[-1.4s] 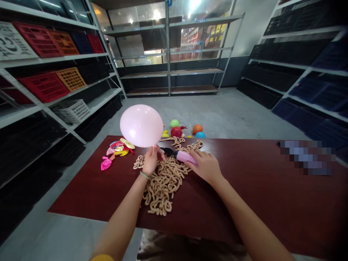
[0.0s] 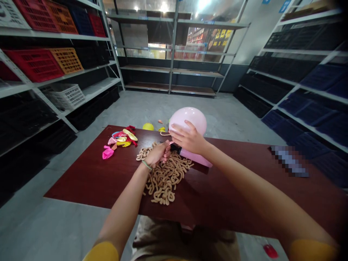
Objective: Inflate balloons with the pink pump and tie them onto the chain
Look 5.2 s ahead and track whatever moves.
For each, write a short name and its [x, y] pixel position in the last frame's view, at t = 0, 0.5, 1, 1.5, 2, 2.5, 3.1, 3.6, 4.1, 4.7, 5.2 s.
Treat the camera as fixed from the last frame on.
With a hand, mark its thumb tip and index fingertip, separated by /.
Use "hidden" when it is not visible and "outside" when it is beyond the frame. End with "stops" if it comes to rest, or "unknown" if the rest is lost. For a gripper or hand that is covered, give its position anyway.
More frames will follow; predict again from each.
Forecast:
pale pink balloon: [188, 123] [195, 117] [166, 115] [173, 127] [177, 129] [176, 129] [178, 126] [175, 127] [165, 120] stops
beige chain link: hidden hidden hidden hidden [182, 156] [186, 118] [160, 132] [160, 131] [160, 135] stops
left hand: [170, 140]/[167, 151] [175, 148]/[175, 147] [169, 141]/[168, 142] [168, 140]/[167, 142] [169, 140]/[168, 143] [169, 140]/[169, 143] [166, 141]/[165, 140] [163, 139]/[165, 140] [157, 136]/[159, 137] [156, 136]/[158, 139] [155, 136]/[156, 138]
right hand: [178, 141]/[168, 141] [185, 140]/[170, 139] [185, 157]/[175, 156] [179, 172]/[176, 172] [185, 157]/[183, 157] [185, 114]/[187, 113] [159, 129]/[154, 122] [164, 133]/[156, 129] [170, 138]/[163, 141] [163, 145]/[158, 141] [165, 139]/[162, 142]

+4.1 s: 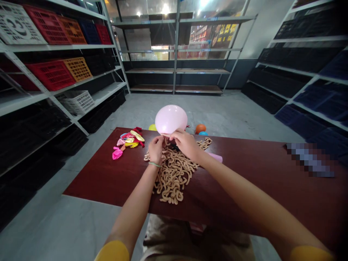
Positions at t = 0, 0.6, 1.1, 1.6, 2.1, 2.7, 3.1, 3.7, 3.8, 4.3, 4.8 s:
pale pink balloon: [171, 120] [170, 120] [169, 121] [172, 125] stops
beige chain link: [167, 136] [166, 137] [166, 137] [169, 139] [174, 137] [174, 137] [171, 138] [165, 140] stops
left hand: [163, 136]/[166, 137] [163, 137]/[164, 139] [162, 136]/[162, 138] [166, 139]/[165, 142] [171, 140]/[171, 136] [173, 141]/[172, 142] [178, 146]/[176, 147] [166, 136]/[168, 144] [166, 135]/[168, 144] [168, 137]/[168, 146] [169, 138]/[170, 141]
right hand: [176, 138]/[170, 141] [170, 145]/[165, 141] [172, 139]/[169, 142] [179, 138]/[178, 141] [181, 134]/[177, 136] [181, 134]/[177, 136] [175, 135]/[178, 140] [173, 144]/[173, 141] [172, 144]/[173, 142] [174, 139]/[174, 140] [176, 140]/[176, 142]

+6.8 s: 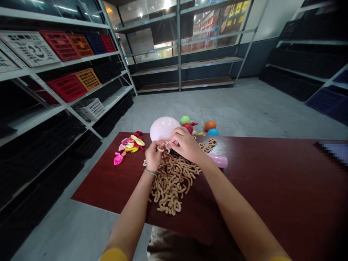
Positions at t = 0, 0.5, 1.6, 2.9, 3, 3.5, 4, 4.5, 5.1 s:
pale pink balloon: [165, 130] [166, 131] [186, 116] hidden hidden hidden hidden hidden hidden
bright pink balloon: [118, 159] [118, 159] [118, 159] [118, 159] [118, 159] [131, 162] [177, 160] [187, 163] [195, 158]
beige chain link: [162, 149] [161, 147] [177, 142] hidden hidden hidden hidden hidden hidden
left hand: [164, 144]/[164, 144] [164, 143]/[164, 144] [182, 138]/[180, 136] [125, 160]/[123, 154] [124, 162]/[117, 156] [130, 159]/[132, 158] [178, 150]/[176, 152] [179, 150]/[185, 150] [194, 164]/[197, 166]
right hand: [170, 143]/[172, 144] [178, 139]/[176, 140] [200, 141]/[197, 135] [172, 175]/[166, 170] [170, 176]/[165, 169] [172, 178]/[166, 171] [194, 158]/[190, 151] [191, 159]/[191, 160] [197, 154]/[196, 154]

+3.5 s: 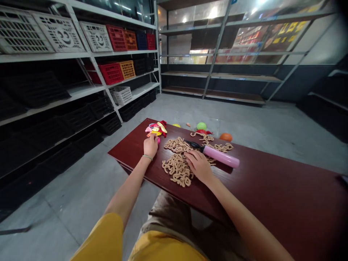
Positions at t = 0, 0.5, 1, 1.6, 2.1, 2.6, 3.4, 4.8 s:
pink hand pump: [216, 154] [216, 154] [216, 154] [216, 154] [211, 152] [206, 149] [206, 149] [202, 149]
bright pink balloon: [158, 140] [201, 144] [207, 150] [216, 146] [182, 129] [174, 129] [177, 128] [180, 130]
left hand: [157, 138]/[158, 138] [202, 138]/[199, 140] [201, 140]/[205, 143] [212, 152]/[214, 156] [181, 130]/[183, 128] [176, 128]/[176, 127] [180, 128]/[180, 126] [184, 129]/[189, 130]
right hand: [189, 160]/[185, 154] [213, 149]/[210, 144] [210, 149]/[209, 151] [217, 146]/[215, 147] [214, 156]/[214, 147] [209, 155]/[211, 144] [208, 155]/[210, 144] [205, 155]/[207, 143]

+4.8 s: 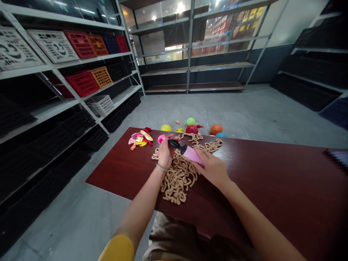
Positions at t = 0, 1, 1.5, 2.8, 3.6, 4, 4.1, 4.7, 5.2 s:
pink hand pump: [191, 154] [212, 152] [218, 151] [212, 152] [206, 151] [200, 155] [200, 155] [201, 154] [208, 150]
bright pink balloon: [162, 139] [158, 109] [180, 110] [141, 106] [144, 114] [146, 123] [135, 119] [152, 124] [155, 114]
left hand: [166, 136]/[173, 136] [164, 110]/[167, 118] [187, 117]/[187, 124] [162, 108]/[162, 115] [165, 118]/[164, 124] [167, 129]/[165, 133] [157, 124]/[156, 129] [173, 128]/[173, 134] [175, 124]/[175, 130]
right hand: [195, 161]/[194, 147] [199, 158]/[202, 149] [201, 158]/[204, 148] [201, 159]/[202, 150] [202, 158]/[204, 150] [202, 161]/[201, 151] [202, 161]/[201, 151] [204, 160]/[204, 151] [205, 158]/[206, 149]

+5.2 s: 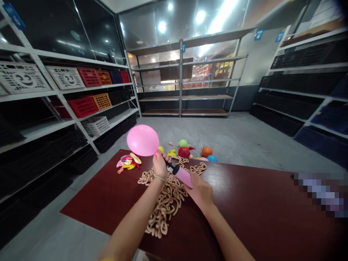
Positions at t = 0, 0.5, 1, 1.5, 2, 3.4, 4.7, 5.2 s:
pink hand pump: [183, 175] [177, 177] [183, 175] [176, 175] [175, 176] [193, 177] [183, 178] [183, 178]
bright pink balloon: [143, 140] [117, 143] [144, 146] [131, 155] [127, 152] [130, 150] [172, 154] [178, 157]
left hand: [160, 148]/[160, 155] [141, 145]/[141, 150] [164, 154]/[166, 160] [151, 153]/[155, 157] [150, 152]/[152, 157] [149, 155]/[153, 158] [171, 172]/[166, 179] [171, 173]/[170, 178]
right hand: [188, 182]/[188, 173] [185, 184]/[184, 174] [186, 183]/[187, 169] [178, 183]/[181, 169] [178, 185]/[180, 171] [190, 182]/[186, 170] [183, 171]/[178, 157] [175, 169]/[168, 160]

